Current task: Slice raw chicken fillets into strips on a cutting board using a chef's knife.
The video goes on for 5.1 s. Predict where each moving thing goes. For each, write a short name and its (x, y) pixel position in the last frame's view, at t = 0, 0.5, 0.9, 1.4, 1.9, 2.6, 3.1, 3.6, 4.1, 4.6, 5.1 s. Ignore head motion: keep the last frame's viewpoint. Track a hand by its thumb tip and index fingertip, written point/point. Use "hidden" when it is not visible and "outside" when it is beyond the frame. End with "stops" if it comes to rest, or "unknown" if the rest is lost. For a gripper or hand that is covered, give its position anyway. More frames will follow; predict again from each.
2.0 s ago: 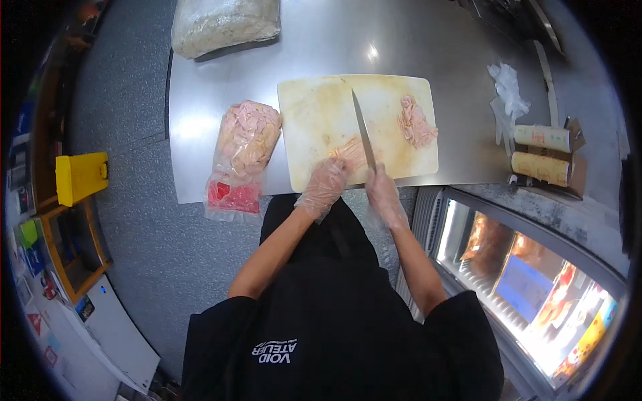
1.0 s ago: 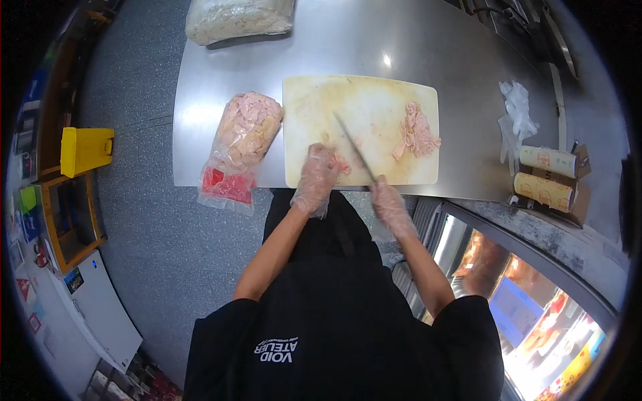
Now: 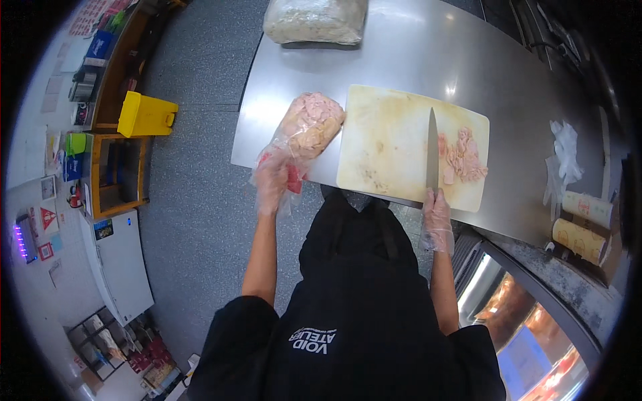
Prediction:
chef's knife: (432, 158) (424, 155) (418, 159) (421, 156) (459, 154) (463, 155) (427, 158) (438, 157) (432, 158) (432, 165) (426, 166)
raw chicken piece: hidden hidden hidden hidden hidden hidden (410, 155) (413, 164) (417, 163) stops
left hand: (286, 155)/(285, 154) (291, 150)/(290, 153) (305, 147)/(301, 145) (277, 148)/(278, 149) (273, 139)/(271, 141) (309, 101)/(306, 104) (395, 155)/(395, 151) (398, 172)/(400, 171) (404, 183)/(411, 177) (427, 159)/(420, 156) (423, 165)/(425, 158)
right hand: (430, 188)/(431, 191) (414, 184)/(415, 188) (404, 190)/(405, 196) (407, 188)/(406, 194) (454, 187)/(451, 192) (457, 187)/(453, 190) (424, 190)/(427, 195) (437, 186)/(440, 187) (437, 188)/(438, 193) (437, 196)/(440, 199) (431, 197)/(434, 201)

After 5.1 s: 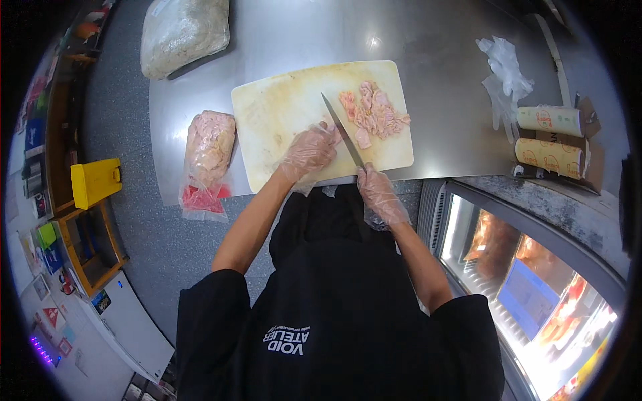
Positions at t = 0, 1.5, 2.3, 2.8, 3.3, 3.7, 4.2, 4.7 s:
chef's knife: (345, 136) (321, 98) (359, 120) (358, 120) (356, 118) (352, 117) (352, 117) (370, 125)
raw chicken piece: (334, 135) (326, 129) (347, 131) (329, 142) (347, 129) (335, 134) (325, 138) (316, 142)
left hand: (336, 138)/(337, 130) (329, 147)/(334, 140) (346, 117)/(338, 117) (315, 141)/(303, 146) (341, 121)/(336, 119) (318, 123)/(317, 125) (308, 110)/(304, 117) (290, 146)/(287, 141)
right hand: (360, 167)/(367, 168) (333, 129)/(340, 127) (362, 152)/(368, 152) (367, 153)/(372, 151) (363, 152)/(369, 149) (364, 152)/(368, 149) (367, 149)/(370, 147) (374, 158)/(378, 160)

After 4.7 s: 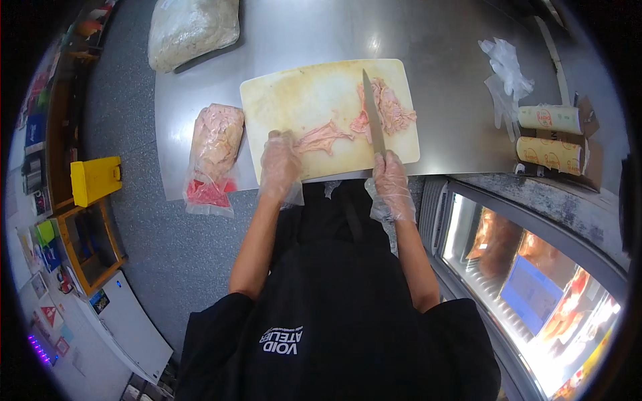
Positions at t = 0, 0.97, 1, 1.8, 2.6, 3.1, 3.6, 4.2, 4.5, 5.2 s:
chef's knife: (374, 120) (297, 59) (298, 58) (348, 113) (349, 113) (363, 112) (362, 119) (343, 132) (304, 48) (339, 125)
raw chicken piece: (321, 137) (313, 137) (313, 137) (328, 133) (325, 131) (334, 130) (334, 132) (328, 138) (328, 132) (326, 137)
left hand: (295, 142)/(292, 137) (309, 148)/(315, 139) (307, 147)/(313, 138) (328, 154)/(331, 147) (314, 147)/(316, 146) (317, 146)/(316, 145) (317, 147)/(317, 146) (321, 149)/(321, 144) (323, 145)/(323, 141) (317, 151)/(317, 146)
right hand: (378, 153)/(383, 155) (320, 95)/(323, 94) (314, 87)/(319, 88) (364, 141)/(370, 141) (361, 138)/(366, 140) (373, 145)/(379, 144) (372, 148)/(380, 147) (348, 159)/(356, 162) (315, 70)/(320, 69) (351, 156)/(358, 156)

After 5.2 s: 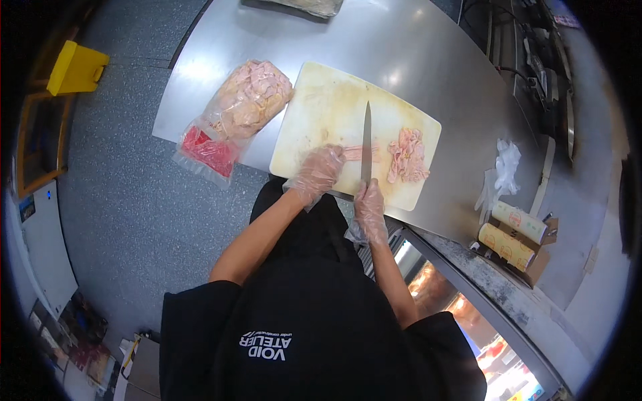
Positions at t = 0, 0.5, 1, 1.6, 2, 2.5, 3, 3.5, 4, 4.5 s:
chef's knife: (366, 148) (368, 100) (415, 158) (376, 136) (379, 138) (389, 152) (397, 156) (366, 140) (392, 167) (358, 151)
raw chicken piece: (352, 153) (353, 149) (391, 152) hidden hidden hidden hidden hidden hidden hidden
raw chicken piece: hidden hidden hidden hidden (215, 129) (215, 123) (342, 122) (347, 123) (327, 126) (347, 150)
left hand: (338, 161)/(339, 157) (348, 154)/(351, 149) (382, 154)/(386, 146) (224, 122)/(220, 123) (224, 132)/(218, 128) (213, 99)/(208, 102) (303, 90)/(301, 109) (345, 111)/(334, 106) (334, 112)/(334, 113) (347, 156)/(345, 150)
right hand: (363, 180)/(367, 183) (367, 130)/(368, 131) (396, 181)/(397, 181) (368, 167)/(369, 168) (369, 168)/(369, 170) (377, 179)/(379, 172) (383, 182)/(382, 181) (362, 173)/(365, 175) (381, 195)/(379, 198) (356, 186)/(357, 188)

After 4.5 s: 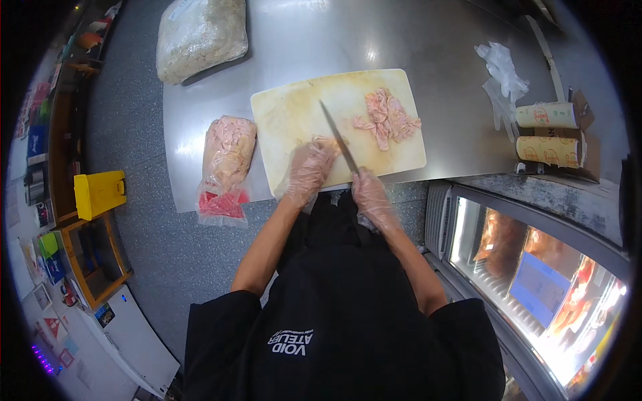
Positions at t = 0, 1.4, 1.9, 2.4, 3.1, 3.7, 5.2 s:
chef's knife: (341, 141) (376, 122) (349, 146) (291, 87) (367, 132) (359, 134) (381, 142)
raw chicken piece: (327, 146) (328, 156) (333, 154) (319, 160) (336, 147) (341, 150) (336, 135)
left hand: (331, 151)/(326, 147) (332, 171)/(334, 152) (333, 175)/(332, 173) (331, 166)/(334, 153) (341, 153)/(346, 143) (326, 158)/(327, 157) (343, 141)/(341, 131)
right hand: (356, 172)/(361, 173) (387, 155)/(387, 152) (374, 173)/(375, 169) (316, 109)/(317, 109) (373, 165)/(379, 167) (368, 168)/(372, 169) (382, 170)/(388, 174)

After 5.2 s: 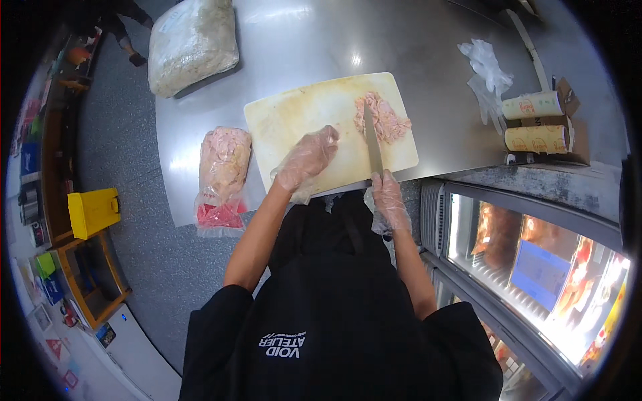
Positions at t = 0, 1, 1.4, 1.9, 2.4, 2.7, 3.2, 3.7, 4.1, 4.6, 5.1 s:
chef's knife: (373, 145) (346, 147) (331, 112) (338, 164) (302, 131) (361, 128) (402, 129) (402, 139) (367, 111) (373, 129) (386, 131)
raw chicken piece: (330, 140) (328, 158) (328, 156) (326, 163) (317, 163) (322, 159) (361, 132) hidden hidden hidden hidden
left hand: (337, 145)/(334, 136) (322, 175)/(325, 171) (324, 172)/(328, 165) (326, 170)/(328, 166) (324, 173)/(325, 163) (327, 167)/(330, 160) (361, 139)/(360, 135) (234, 199)/(238, 199) (220, 182)/(220, 181) (207, 193)/(203, 196) (197, 184)/(192, 193)
right hand: (376, 172)/(382, 176) (360, 173)/(363, 175) (343, 151)/(344, 148) (356, 189)/(357, 181) (322, 154)/(329, 155) (378, 159)/(380, 158) (399, 154)/(404, 158) (399, 166)/(399, 164) (371, 143)/(371, 136) (376, 157)/(376, 152) (385, 159)/(385, 160)

